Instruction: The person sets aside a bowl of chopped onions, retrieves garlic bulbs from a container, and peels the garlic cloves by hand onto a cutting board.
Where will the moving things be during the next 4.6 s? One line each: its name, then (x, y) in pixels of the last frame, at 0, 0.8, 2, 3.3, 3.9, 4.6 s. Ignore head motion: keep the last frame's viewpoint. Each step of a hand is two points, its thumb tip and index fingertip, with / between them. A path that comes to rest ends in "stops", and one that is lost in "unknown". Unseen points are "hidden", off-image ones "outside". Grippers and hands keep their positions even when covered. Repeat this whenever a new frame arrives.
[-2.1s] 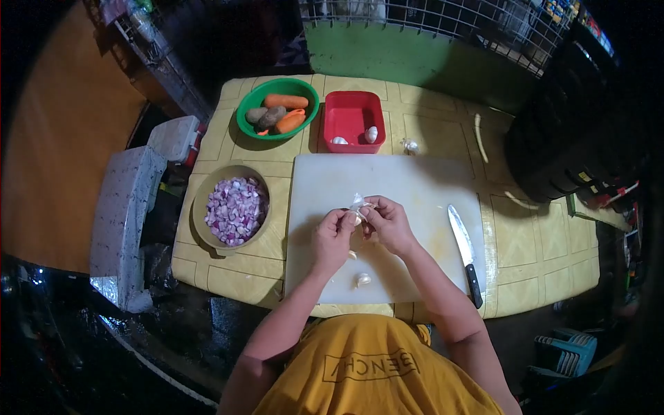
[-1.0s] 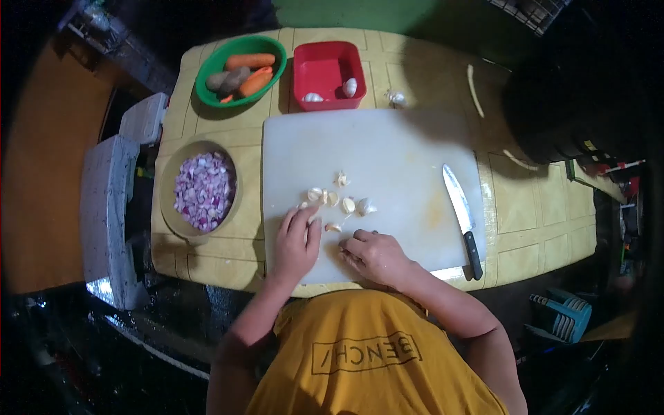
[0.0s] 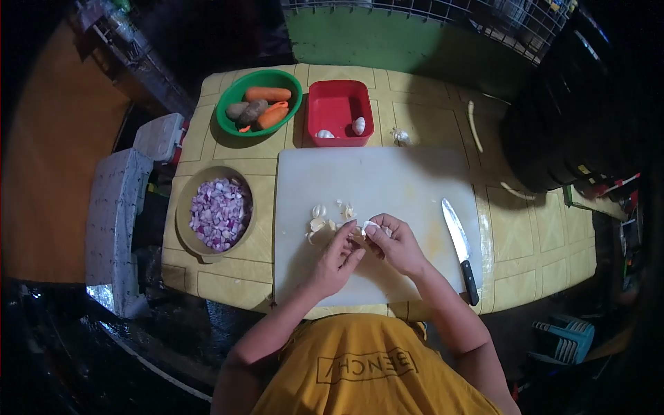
black-handled kitchen knife: (461, 248) (461, 248) (461, 248) (267, 285) (219, 291) (214, 284)
white garlic bulb: (325, 135) (325, 135) (325, 135) (208, 298) (207, 290) (207, 283)
left hand: (359, 251)/(358, 229) (315, 226)/(309, 213) (331, 124)/(333, 123) (209, 302)/(198, 288) (207, 293)/(198, 285) (198, 283)/(197, 284)
right hand: (366, 236)/(366, 232) (412, 149)/(407, 136) (392, 215)/(392, 198) (300, 305)/(286, 286) (247, 306)/(240, 292) (251, 304)/(240, 287)

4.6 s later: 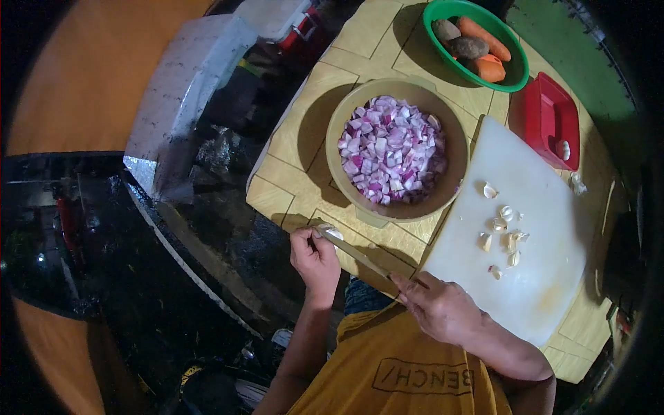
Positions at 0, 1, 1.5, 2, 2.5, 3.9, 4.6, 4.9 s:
black-handled kitchen knife: (365, 260) (330, 233) (358, 236) (378, 267) (560, 273) (557, 286) stops
white garlic bulb: (328, 234) (333, 242) (336, 226) (330, 239) (525, 345) (576, 302) (543, 290) (557, 302)
left hand: (316, 232)/(314, 232) (326, 235)/(312, 228) (326, 214)/(319, 214) (315, 227)/(308, 216) (479, 293)/(488, 280) (533, 253)/(538, 250) (509, 231)/(514, 237) (537, 269)/(526, 264)
right hand: (404, 304)/(398, 277) (359, 275)/(352, 244) (398, 277)/(389, 246) (405, 304)/(398, 276) (546, 307)/(564, 292) (544, 284)/(550, 262) (535, 263)/(535, 247) (538, 261)/(536, 247)

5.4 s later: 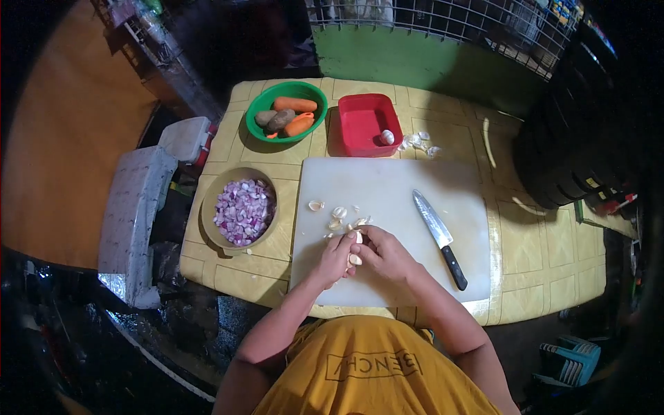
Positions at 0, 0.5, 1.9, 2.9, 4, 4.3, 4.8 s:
left hand: (350, 230)/(359, 244) (362, 236)/(354, 248) (366, 229)/(362, 230) (322, 205)/(343, 217) (350, 241)/(345, 246) (353, 242)/(347, 237) (345, 227)/(345, 229)
right hand: (358, 245)/(358, 237) (366, 239)/(364, 231) (365, 238)/(365, 225) (352, 248)/(349, 230) (351, 258)/(343, 244) (356, 257)/(347, 242) (358, 247)/(353, 238)

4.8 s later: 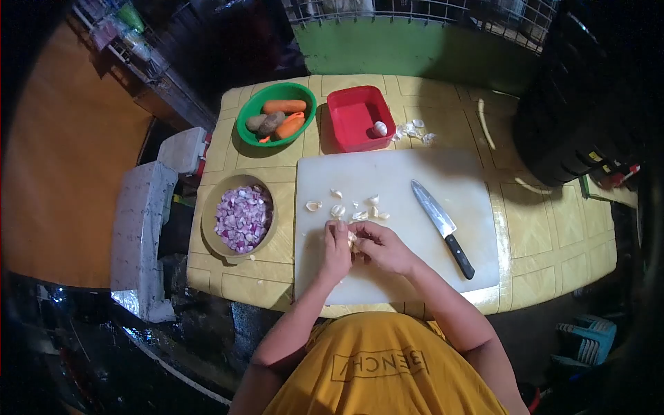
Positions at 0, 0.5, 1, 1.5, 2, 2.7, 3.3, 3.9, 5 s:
white garlic bulb: (352, 241) (352, 227) (346, 225) (352, 224) (358, 224) (339, 214) (356, 232) (360, 223) (362, 227)
left hand: (343, 225)/(344, 226) (344, 226)/(347, 229) (332, 214)/(344, 220) (342, 213)/(348, 220) (347, 212)/(357, 218) (326, 207)/(337, 203) (345, 227)/(353, 226) (345, 212)/(360, 212) (356, 220)/(357, 220)
right hand: (357, 245)/(352, 235) (357, 227)/(355, 221) (360, 221)/(356, 215) (357, 216)/(356, 216) (363, 218)/(363, 216) (370, 229)/(370, 222) (357, 236)/(363, 236) (365, 225)/(369, 223) (361, 230)/(361, 221)

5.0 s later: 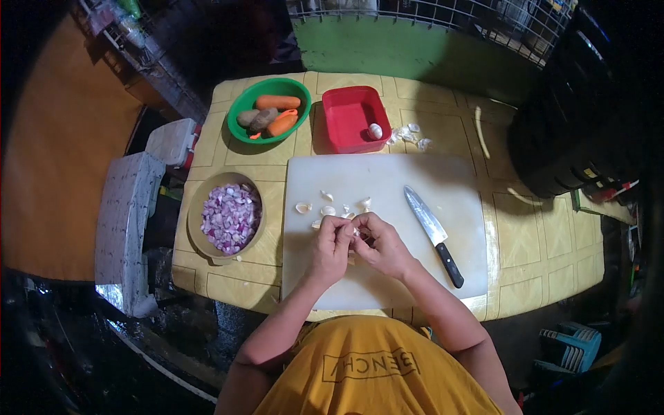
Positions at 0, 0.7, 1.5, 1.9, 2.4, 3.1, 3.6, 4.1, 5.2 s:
black-handled kitchen knife: (435, 233) (435, 233) (435, 233) (435, 233) (431, 223) (337, 299) (331, 300) (323, 288) (422, 235)
white garlic bulb: (375, 131) (375, 131) (375, 131) (361, 120) (366, 278) (313, 295) (310, 287) (313, 287) (356, 276)
left hand: (349, 226)/(349, 226) (342, 222)/(342, 218) (346, 241)/(346, 235) (329, 232)/(324, 215) (378, 280)/(367, 264) (303, 283)/(298, 282) (300, 286)/(295, 284) (307, 280)/(301, 281) (356, 281)/(339, 257)
right hand: (353, 237)/(353, 227) (349, 245)/(351, 236) (401, 129)/(404, 127) (360, 123)/(359, 115) (434, 254)/(438, 238) (364, 317)/(355, 303) (357, 323)/(349, 306) (348, 303)/(343, 293) (366, 284)/(371, 258)

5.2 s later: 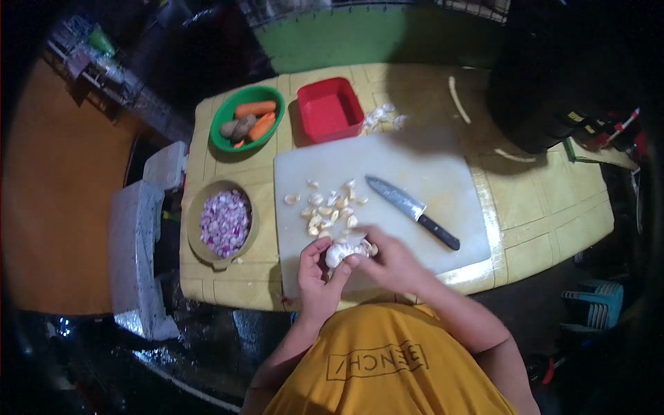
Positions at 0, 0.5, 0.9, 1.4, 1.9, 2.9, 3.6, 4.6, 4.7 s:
white garlic bulb: (343, 254) (327, 228) (315, 214) (317, 213) (320, 236) (325, 230) (321, 234) (326, 226) (326, 226)
left hand: (344, 260)/(325, 239) (309, 230)/(321, 205) (300, 210)/(312, 198) (306, 211)/(314, 211) (301, 227)/(312, 230) (320, 219)/(331, 223) (321, 218)/(326, 229) (315, 220)/(319, 220) (312, 219)/(318, 219)
right hand: (353, 260)/(356, 235) (394, 154)/(393, 150) (395, 123)/(396, 116) (315, 220)/(315, 207) (327, 235)/(323, 226) (329, 215)/(325, 214) (335, 213)/(333, 206) (331, 219)/(329, 213) (332, 219)/(329, 210)

